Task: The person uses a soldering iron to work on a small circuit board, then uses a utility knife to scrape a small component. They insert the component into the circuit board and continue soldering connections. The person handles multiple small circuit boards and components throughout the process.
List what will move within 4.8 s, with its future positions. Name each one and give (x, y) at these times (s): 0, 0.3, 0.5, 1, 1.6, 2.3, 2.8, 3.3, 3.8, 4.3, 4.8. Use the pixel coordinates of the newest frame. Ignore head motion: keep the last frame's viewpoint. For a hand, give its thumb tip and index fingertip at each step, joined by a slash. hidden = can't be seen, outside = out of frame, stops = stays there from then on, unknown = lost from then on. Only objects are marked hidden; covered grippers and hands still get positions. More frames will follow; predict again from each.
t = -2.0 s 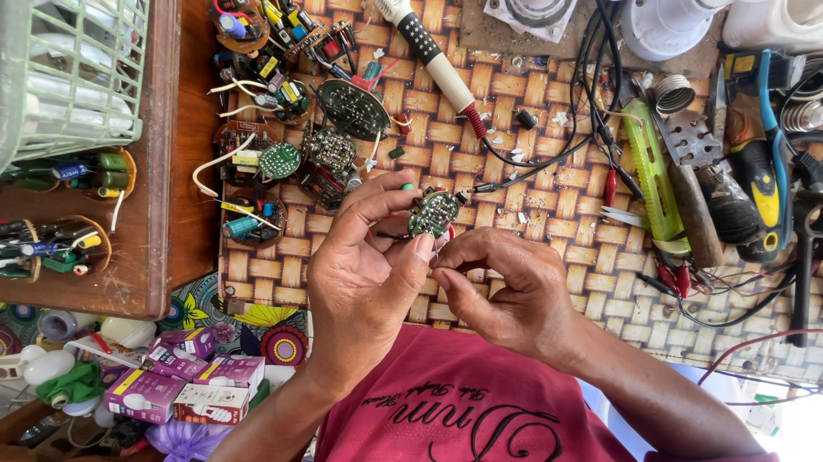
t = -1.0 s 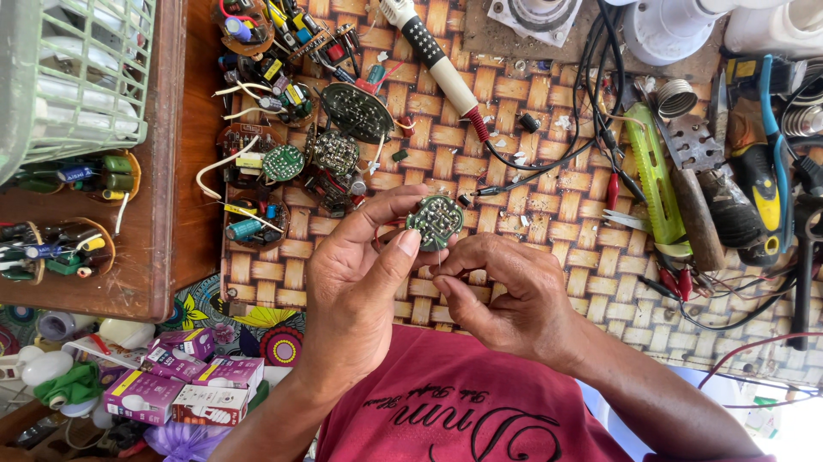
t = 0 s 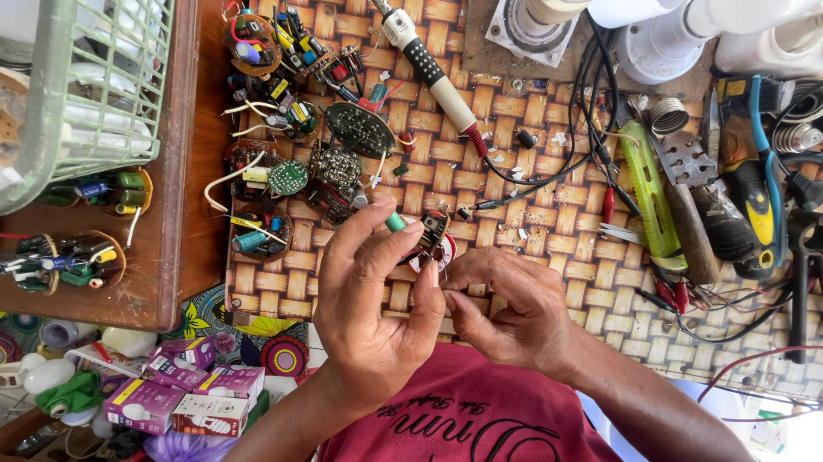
small round green circuit board: (427, 235) (439, 234) (443, 235) (444, 239) (450, 244) (452, 253) (453, 252) (449, 222) (447, 215) (447, 216) (444, 226)
small component with thin wire lead: (445, 272) (443, 275) (443, 273) (465, 255) (489, 234) (493, 244) (492, 243) (472, 245) (456, 250) (454, 251) (446, 258)
left hand: (425, 266)/(411, 232) (421, 260)/(418, 227) (429, 258)/(426, 222) (426, 257)/(431, 222) (436, 259)/(440, 228) (446, 261)/(446, 234) (448, 261)/(448, 236) (436, 245)/(433, 212) (433, 237)/(428, 204) (435, 235)/(431, 203) (430, 240)/(430, 212)
right hand: (447, 292)/(450, 285) (446, 290)/(449, 287) (446, 289)/(449, 286) (450, 297)/(452, 295) (478, 257)/(476, 237) (474, 268)/(484, 259) (473, 268)/(483, 259) (475, 268)/(472, 260) (459, 271)/(454, 267) (455, 275)/(449, 265) (449, 279)/(443, 270)

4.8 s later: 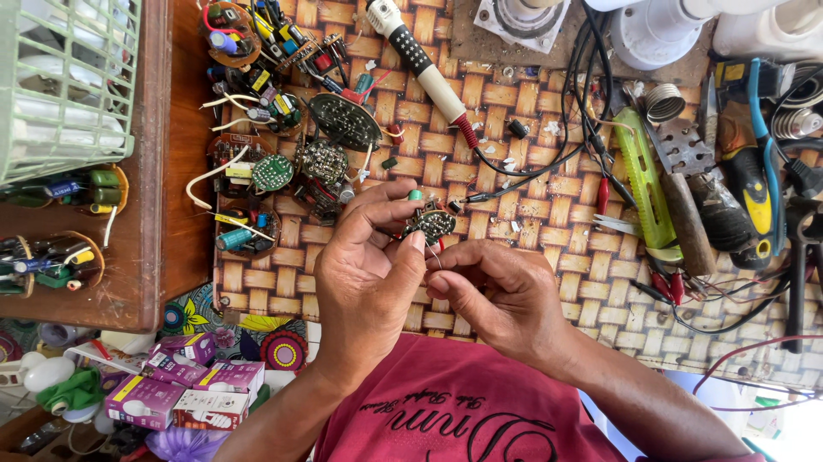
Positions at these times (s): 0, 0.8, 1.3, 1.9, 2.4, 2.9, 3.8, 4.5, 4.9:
small round green circuit board: (431, 225) (397, 201) (404, 203) (408, 203) (408, 204) (409, 204) (411, 203) stops
soldering iron with black and white handle: (405, 45) (382, 17) (539, 190) (566, 234) stops
left hand: (417, 239)/(416, 211) (387, 211)/(389, 184) (391, 209)/(397, 187) (393, 211)/(406, 190) (392, 212)/(404, 191) (395, 210)/(405, 188) (398, 212)/(405, 190) (404, 208)/(408, 189) (404, 208)/(408, 186)
right hand: (437, 278)/(431, 269) (392, 64)/(413, 18) (537, 211)/(552, 176) (553, 249)/(585, 217) (550, 247)/(581, 218) (544, 241)/(565, 213) (544, 244)/(572, 219) (544, 244)/(579, 223) (547, 244)/(578, 223)

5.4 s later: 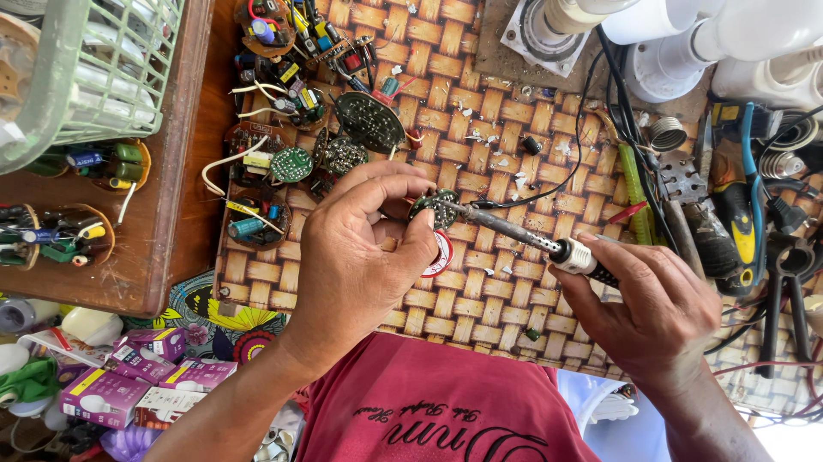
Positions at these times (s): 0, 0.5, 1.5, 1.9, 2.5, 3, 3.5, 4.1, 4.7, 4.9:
small round green circuit board: (435, 209) (433, 213) (433, 221) (461, 222) (466, 219) (465, 212) (462, 215) (461, 215) (456, 207) (455, 208)
soldering iron with black and white handle: (574, 257) (573, 257) (580, 259) (567, 248) (505, 228) (506, 220) (498, 222) (507, 232) (586, 269) (580, 268)
left hand: (422, 215)/(431, 194) (421, 221)/(431, 197) (424, 225)/(433, 201) (449, 230)/(459, 206) (465, 231)/(461, 203) (462, 226)/(458, 196) (458, 229)/(458, 201) (453, 226)/(452, 200) (446, 221)/(443, 192) (445, 220)/(442, 192)
right hand: (559, 262)/(587, 242) (559, 265)/(584, 241) (563, 263)/(596, 247) (530, 271)/(560, 247) (469, 257)/(498, 246) (468, 256)/(489, 230) (463, 257)/(484, 233) (484, 268)/(494, 239) (563, 282)/(593, 252) (559, 277)/(589, 251)

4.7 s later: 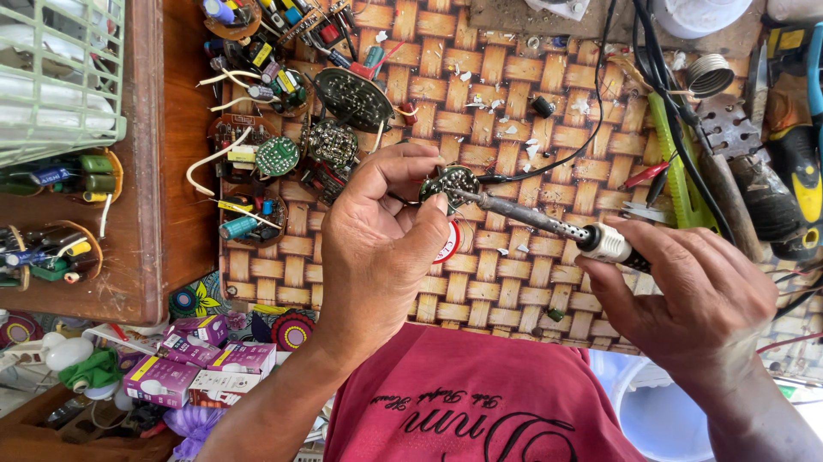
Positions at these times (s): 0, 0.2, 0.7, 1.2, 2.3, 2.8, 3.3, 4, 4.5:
soldering iron with black and white handle: (606, 244) (600, 242) (591, 242) (584, 244) (581, 245) (601, 242) (617, 252) (605, 254) (614, 254)
left hand: (440, 203)/(434, 172) (438, 203)/(433, 172) (438, 202)/(433, 171) (438, 203)/(434, 167) (437, 205)/(435, 169) (448, 210)/(443, 170) (455, 218)/(446, 175) (446, 218)/(440, 183) (440, 219)/(444, 183)
right hand: (579, 259)/(614, 224) (575, 255)/(610, 223) (570, 252)/(603, 225) (566, 256)/(594, 222) (565, 260)/(588, 228) (581, 259)/(607, 217) (593, 265)/(622, 223) (583, 267)/(613, 228) (587, 265)/(627, 234)

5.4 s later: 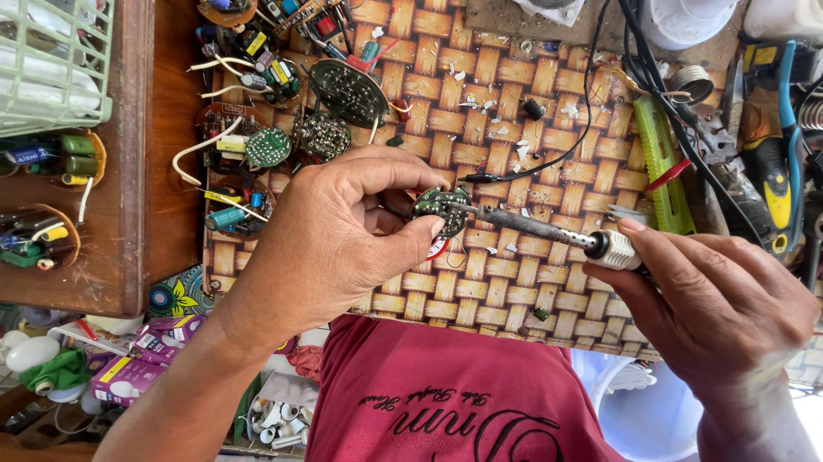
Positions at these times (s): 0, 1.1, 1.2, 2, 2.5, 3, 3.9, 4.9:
small round green circuit board: (442, 210) (433, 186) (435, 186) (436, 192) (441, 189) (448, 187) (445, 191) (453, 197)
soldering iron with black and white handle: (613, 249) (582, 255) (580, 256) (570, 260) (568, 261) (571, 261) stops
left hand: (437, 229)/(449, 187) (397, 196)/(414, 165) (397, 197)/(412, 162) (399, 214)/(407, 176) (408, 216)/(412, 177) (413, 213)/(416, 178) (408, 214)/(416, 178) (414, 219)/(425, 183)
right hand: (586, 260)/(629, 231) (565, 272)/(587, 226) (565, 272)/(585, 228) (556, 281)/(572, 235) (555, 276)/(573, 233) (555, 276)/(575, 231) stops

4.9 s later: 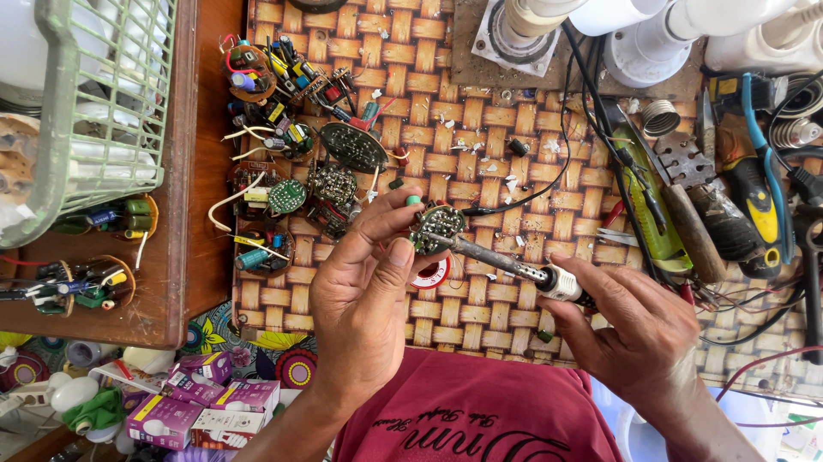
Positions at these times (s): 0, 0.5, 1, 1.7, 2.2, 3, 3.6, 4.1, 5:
small round green circuit board: (437, 228) (438, 228) (433, 229) (432, 230) (429, 229) (427, 230) (422, 228) (381, 231) (354, 253)
soldering iron with black and white handle: (559, 284) (561, 284) (564, 283) (557, 282) (555, 282) (553, 284) (572, 259) (534, 223) (432, 94)
left hand: (404, 249)/(413, 218) (406, 247)/(412, 214) (402, 250)/(408, 216) (403, 248)/(411, 217) (400, 243)/(408, 217) (398, 244)/(406, 217) (388, 238)/(400, 207) (387, 270)/(349, 224) (369, 270)/(350, 255)
right hand: (546, 298)/(561, 257) (547, 300)/(565, 260) (548, 297)/(565, 260) (548, 298)/(559, 261) (546, 299)/(558, 265) (546, 302)/(553, 265) (567, 281)/(573, 246) (525, 256)/(532, 215) (435, 122)/(451, 96)

